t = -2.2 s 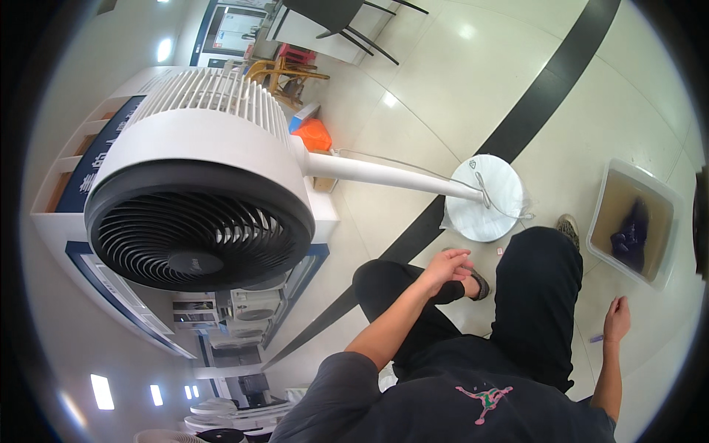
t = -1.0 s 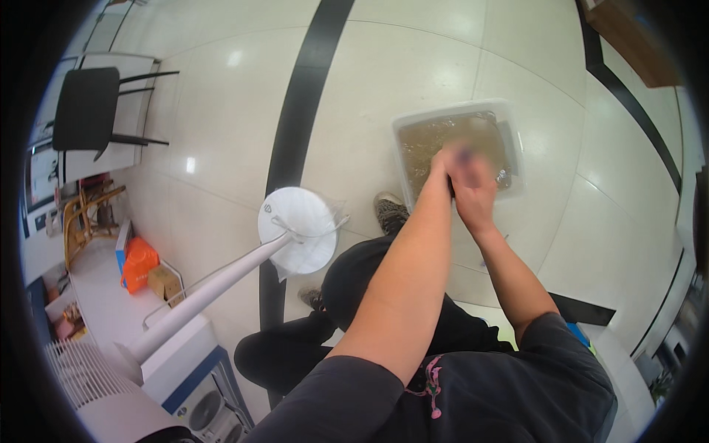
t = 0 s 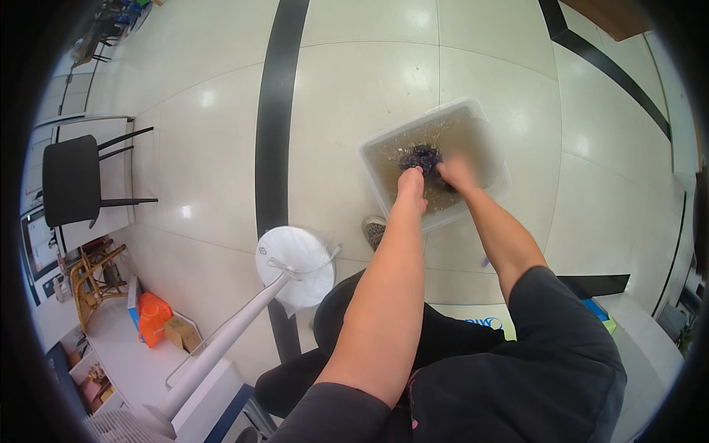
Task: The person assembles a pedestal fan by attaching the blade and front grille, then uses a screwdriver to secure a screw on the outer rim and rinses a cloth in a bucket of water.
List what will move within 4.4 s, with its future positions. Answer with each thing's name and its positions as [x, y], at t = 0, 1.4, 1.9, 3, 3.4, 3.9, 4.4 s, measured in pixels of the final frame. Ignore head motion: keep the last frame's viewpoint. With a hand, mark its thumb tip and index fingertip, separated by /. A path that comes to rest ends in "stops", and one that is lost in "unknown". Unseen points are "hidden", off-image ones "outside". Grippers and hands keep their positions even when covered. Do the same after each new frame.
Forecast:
dark purple cloth: [423, 162] [433, 167] [414, 170] [426, 163] [454, 174] [427, 177] [423, 159]
left hand: [419, 165]/[419, 171] [406, 160]/[404, 163] [409, 154]/[421, 166] [426, 185]/[403, 166] [438, 178]/[433, 154] [430, 182]/[434, 168] [423, 139]/[460, 154]
right hand: [436, 165]/[442, 159] [433, 175]/[434, 154] [415, 189]/[413, 179] [448, 178]/[452, 162] [480, 178]/[476, 165] [437, 154]/[429, 159] [407, 202]/[420, 204]

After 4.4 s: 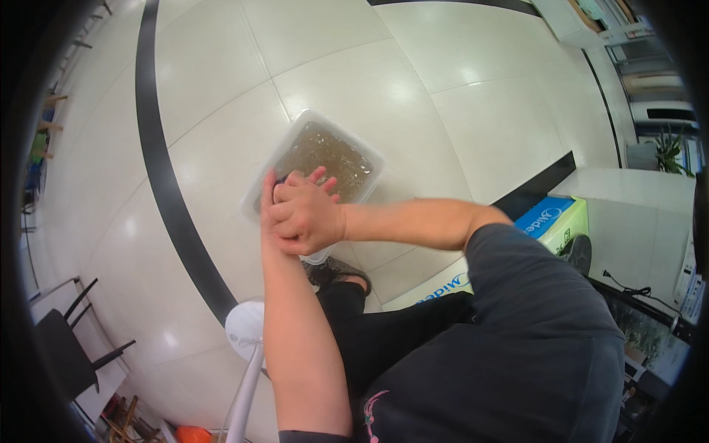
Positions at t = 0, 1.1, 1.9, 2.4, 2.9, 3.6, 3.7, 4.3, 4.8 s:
dark purple cloth: [285, 190] [319, 165] [315, 171] [313, 174] [316, 187] [320, 149] [312, 147] [312, 173] [334, 162]
left hand: [272, 175]/[312, 167] [334, 153]/[316, 155] [270, 131]/[299, 122] [312, 152]/[321, 151] [305, 147]/[304, 160] [321, 138]/[282, 136] [300, 136]/[269, 137] [320, 112]/[332, 96] [339, 140]/[351, 119]
right hand: [282, 236]/[295, 231] [316, 134]/[305, 143] [278, 246]/[279, 232] [327, 212]/[320, 210] [322, 184]/[324, 184] [319, 116]/[306, 115] [318, 107]/[304, 103] [316, 226]/[297, 228] [361, 214]/[321, 219]

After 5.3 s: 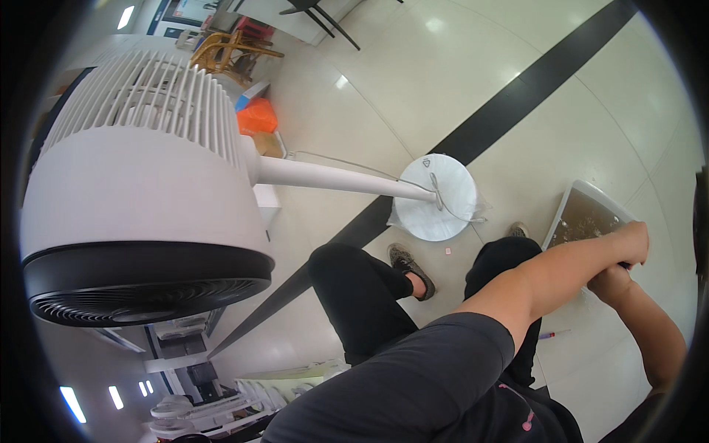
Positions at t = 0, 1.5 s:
dark purple cloth: [626, 265] [609, 300]
left hand: [636, 257]/[639, 264] [591, 305]/[598, 297]
right hand: [589, 268]/[586, 251] [615, 304]/[611, 304]

